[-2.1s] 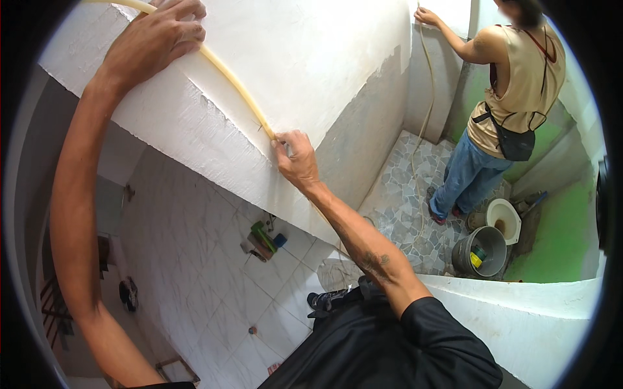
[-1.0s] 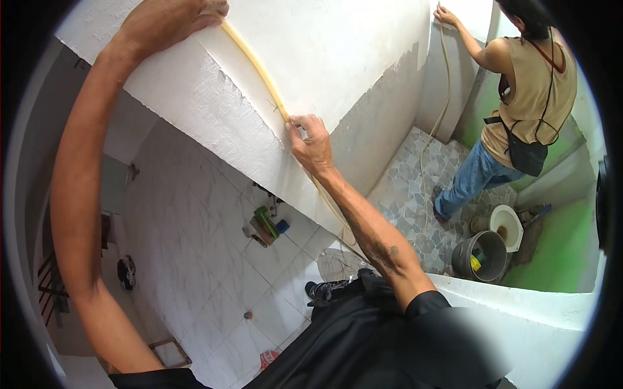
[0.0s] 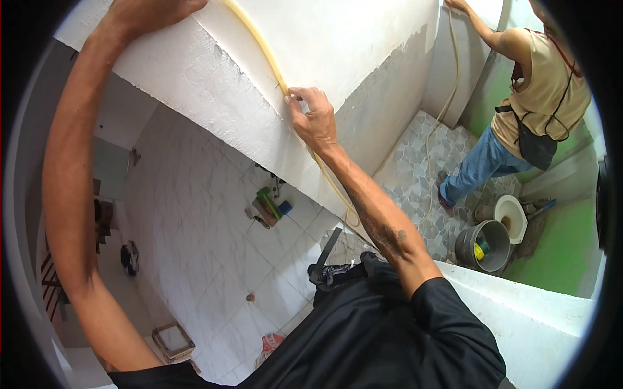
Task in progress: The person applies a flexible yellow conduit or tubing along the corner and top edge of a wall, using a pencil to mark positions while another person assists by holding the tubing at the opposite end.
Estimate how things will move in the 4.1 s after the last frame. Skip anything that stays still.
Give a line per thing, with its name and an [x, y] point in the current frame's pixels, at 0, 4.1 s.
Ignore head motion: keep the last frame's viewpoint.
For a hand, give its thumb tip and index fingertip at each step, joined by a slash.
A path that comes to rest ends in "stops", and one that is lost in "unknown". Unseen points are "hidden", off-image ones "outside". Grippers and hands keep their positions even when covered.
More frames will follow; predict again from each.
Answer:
yellow flexible tubing: [262, 43] [312, 152]
right hand: [290, 99]/[291, 93] [281, 82]/[283, 79]

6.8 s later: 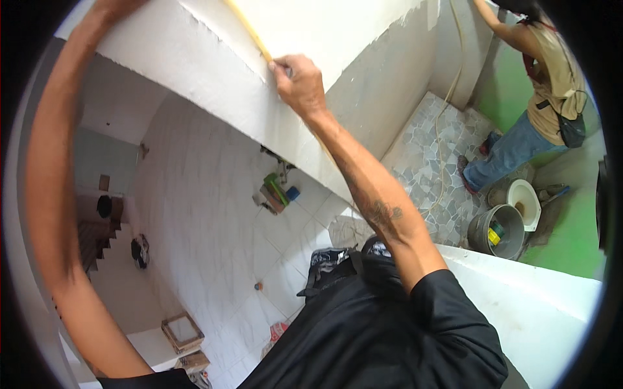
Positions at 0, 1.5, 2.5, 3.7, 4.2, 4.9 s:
right hand: [272, 67]/[277, 62] [282, 77]/[285, 72] stops

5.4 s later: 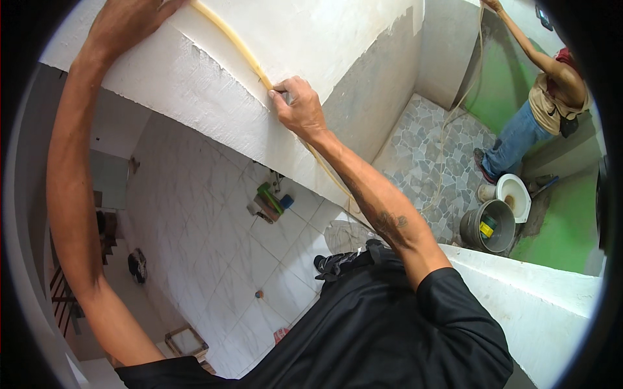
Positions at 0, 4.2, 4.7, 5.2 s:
yellow flexible tubing: [237, 41] [253, 64] [248, 59] [232, 39]
right hand: [273, 94]/[277, 91] [265, 78]/[268, 76] [265, 78]/[268, 78] [269, 90]/[274, 91]

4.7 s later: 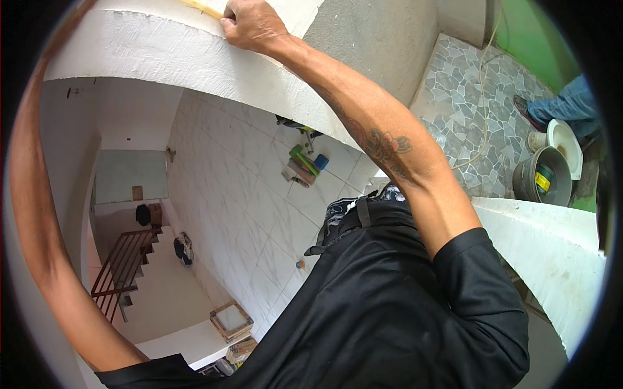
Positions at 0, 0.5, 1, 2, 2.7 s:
yellow flexible tubing: [201, 8] outside [176, 3] stops
right hand: [226, 19]/[231, 19] [232, 28]/[238, 27] [235, 37]/[239, 34] stops

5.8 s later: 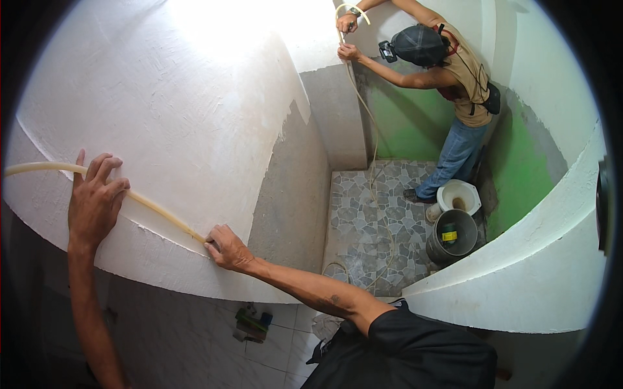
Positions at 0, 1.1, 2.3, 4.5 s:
yellow flexible tubing: [167, 215] [167, 216] [167, 214] [190, 226]

